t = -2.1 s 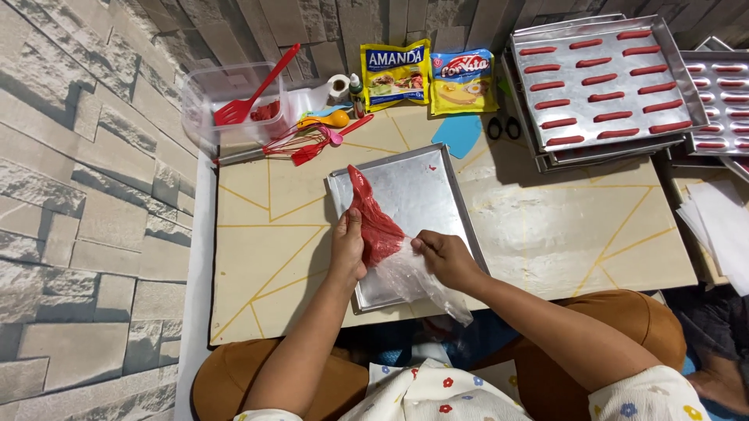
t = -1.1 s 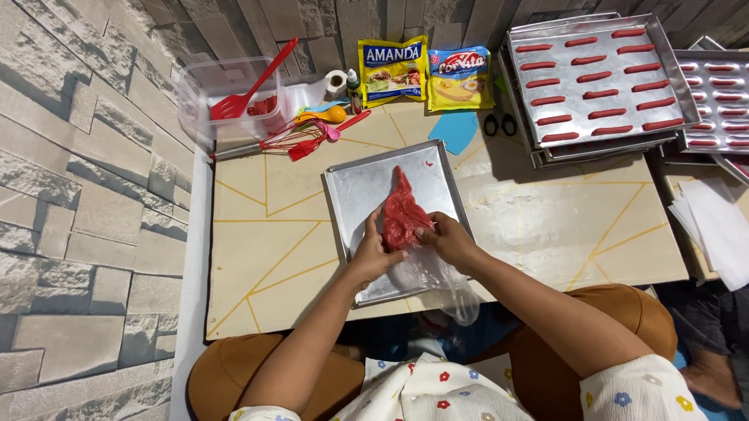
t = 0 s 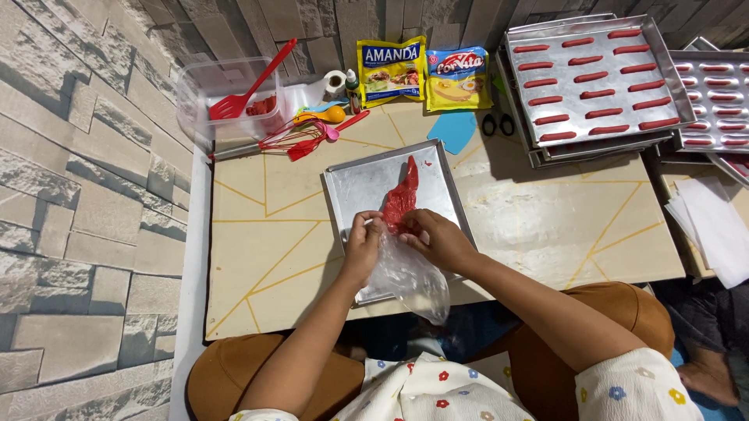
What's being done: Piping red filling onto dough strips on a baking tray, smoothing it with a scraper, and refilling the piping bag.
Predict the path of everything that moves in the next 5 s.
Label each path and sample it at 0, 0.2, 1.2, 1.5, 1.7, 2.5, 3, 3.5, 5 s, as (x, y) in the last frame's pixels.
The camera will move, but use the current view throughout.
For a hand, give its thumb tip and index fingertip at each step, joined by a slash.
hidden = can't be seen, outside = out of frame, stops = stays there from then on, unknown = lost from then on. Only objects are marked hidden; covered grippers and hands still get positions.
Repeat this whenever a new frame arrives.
clear piping bag with red filling: (397, 222) (397, 219) (399, 219) (404, 210) (403, 216) (400, 229) (395, 228) (402, 223) (402, 203)
left hand: (376, 220)/(380, 216) (373, 217)/(377, 213) (383, 243)/(386, 240) (389, 232)/(382, 221) (367, 221)/(371, 207) (375, 216)/(380, 211) (400, 237)/(377, 210) (392, 238)/(391, 207) (368, 168)/(375, 176)
right hand: (403, 242)/(405, 222) (392, 266)/(398, 235) (410, 242)/(410, 225) (420, 210)/(418, 207) (416, 205)/(417, 200) (414, 201)/(402, 200) (400, 230)/(403, 200) (423, 204)/(422, 199) (460, 201)/(447, 172)

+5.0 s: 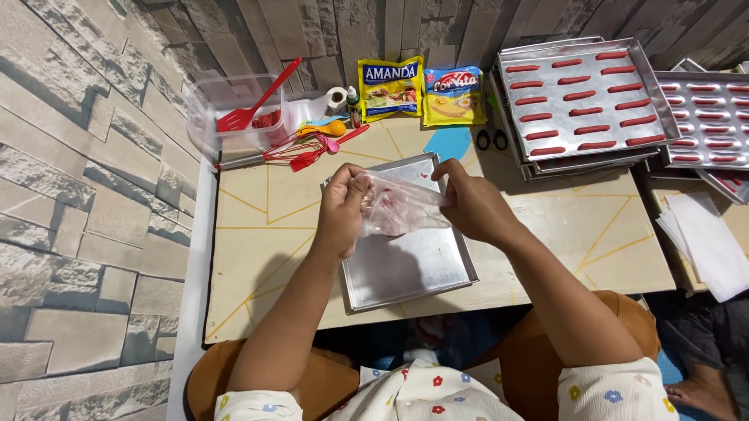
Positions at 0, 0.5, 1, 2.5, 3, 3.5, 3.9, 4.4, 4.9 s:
clear piping bag with red filling: (396, 207) (401, 193) (393, 176) (395, 214) (387, 225) (381, 228) (382, 217) (383, 208) (395, 221)
left hand: (363, 173)/(370, 181) (367, 153)/(369, 156) (362, 139)/(368, 140) (389, 238)/(405, 219) (419, 253)/(407, 222) (411, 256)/(404, 228) (379, 234)/(392, 218) (353, 204)/(391, 209) (361, 211)/(385, 235)
right hand: (452, 206)/(439, 179) (454, 178)/(453, 154) (403, 209)/(398, 202) (411, 204)/(412, 201) (409, 217)/(400, 219) (398, 236)/(400, 244) (418, 205)/(414, 213) (393, 214)/(402, 194) (403, 222)/(403, 221)

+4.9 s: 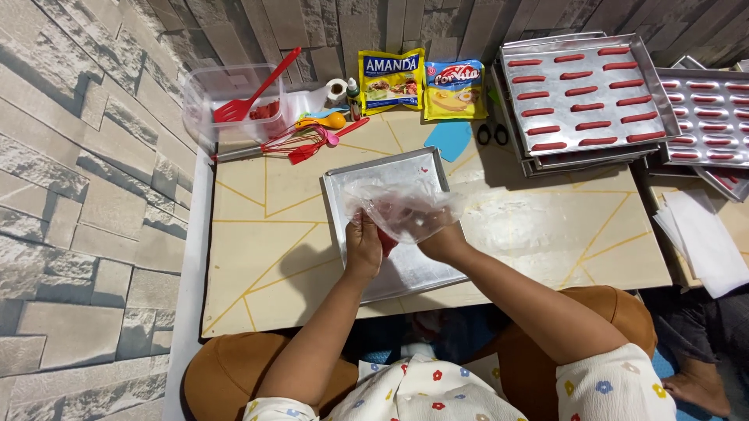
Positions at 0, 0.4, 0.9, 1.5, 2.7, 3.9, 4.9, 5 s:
clear piping bag with red filling: (396, 218) (400, 232) (400, 226) (389, 224) (392, 238) (400, 208) (408, 233) (408, 232)
left hand: (362, 207)/(385, 232) (374, 205)/(397, 223) (374, 211)/(389, 225) (360, 205)/(379, 214) (408, 259)/(400, 241) (419, 243)/(404, 222) (421, 238)/(424, 243) (423, 243)/(425, 243)
right hand: (404, 219)/(403, 218) (395, 242)/(386, 223) (397, 238)/(384, 224) (385, 240)/(383, 201) (405, 231)/(401, 211) (396, 210)/(424, 206) (404, 213)/(399, 214) (406, 209)/(401, 212)

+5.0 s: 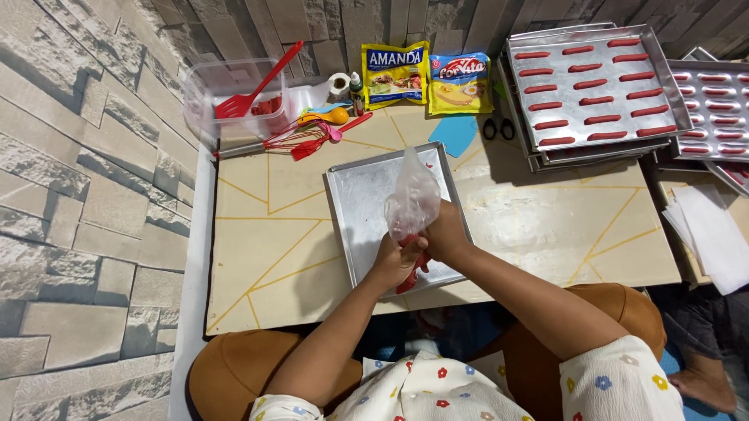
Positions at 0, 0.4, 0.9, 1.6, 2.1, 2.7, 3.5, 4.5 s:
clear piping bag with red filling: (410, 227) (422, 214) (419, 213) (418, 222) (405, 240) (415, 221) (420, 226) (424, 235)
left hand: (425, 238)/(427, 238) (436, 246)/(423, 224) (434, 248)/(410, 215) (432, 252)/(416, 224) (423, 256)/(414, 223) (440, 253)/(413, 210) (430, 242)/(429, 222) (445, 262)/(420, 227)
right hand: (408, 203)/(403, 206) (423, 183)/(415, 194) (409, 183)/(409, 187) (415, 215)/(409, 193) (401, 225)/(398, 216) (408, 199)/(408, 209) (402, 216)/(407, 217) (437, 167)/(438, 205)

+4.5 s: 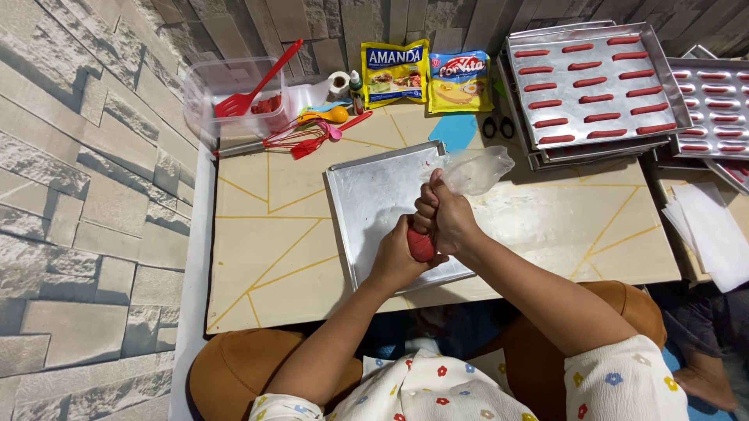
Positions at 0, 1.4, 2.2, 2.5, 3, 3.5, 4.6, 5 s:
left hand: (446, 261)/(421, 227) (446, 266)/(425, 236) (436, 258)/(432, 244) (444, 260)/(437, 251) (451, 274)/(433, 239) (434, 259)/(416, 227) (451, 267)/(433, 230) (426, 236)/(442, 245)
right hand: (438, 166)/(439, 204) (428, 185)/(424, 206) (405, 217)/(392, 204) (436, 171)/(419, 184) (429, 171)/(420, 205) (439, 172)/(429, 199) (430, 173)/(409, 185) (433, 168)/(423, 202)

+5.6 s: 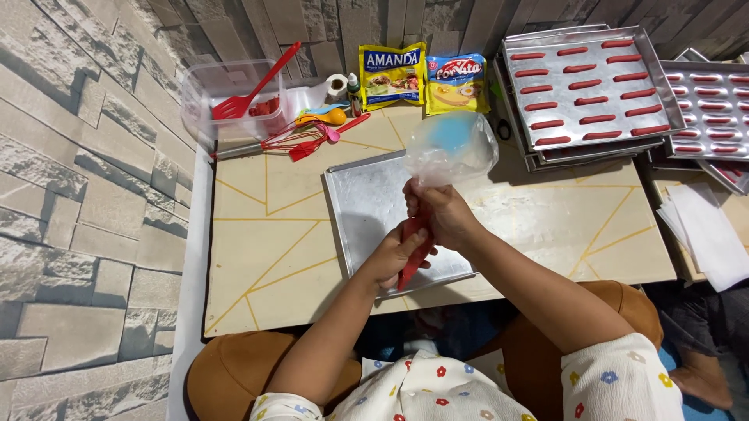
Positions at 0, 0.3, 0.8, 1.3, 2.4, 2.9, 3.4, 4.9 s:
clear piping bag with red filling: (419, 232) (423, 236) (421, 245) (410, 213) (376, 211) (392, 217) (424, 202) (419, 203)
left hand: (428, 228)/(427, 227) (431, 227)/(430, 227) (435, 239)/(432, 251) (424, 232)/(407, 201) (401, 219)/(376, 193) (406, 227)/(392, 188) (406, 220)/(405, 204) (409, 226)/(415, 222)
right hand: (410, 182)/(408, 196) (429, 170)/(424, 196) (416, 179)/(419, 211) (421, 179)/(415, 199) (394, 249)/(389, 232) (439, 182)/(426, 167) (409, 192)/(415, 181) (408, 217)/(421, 177)

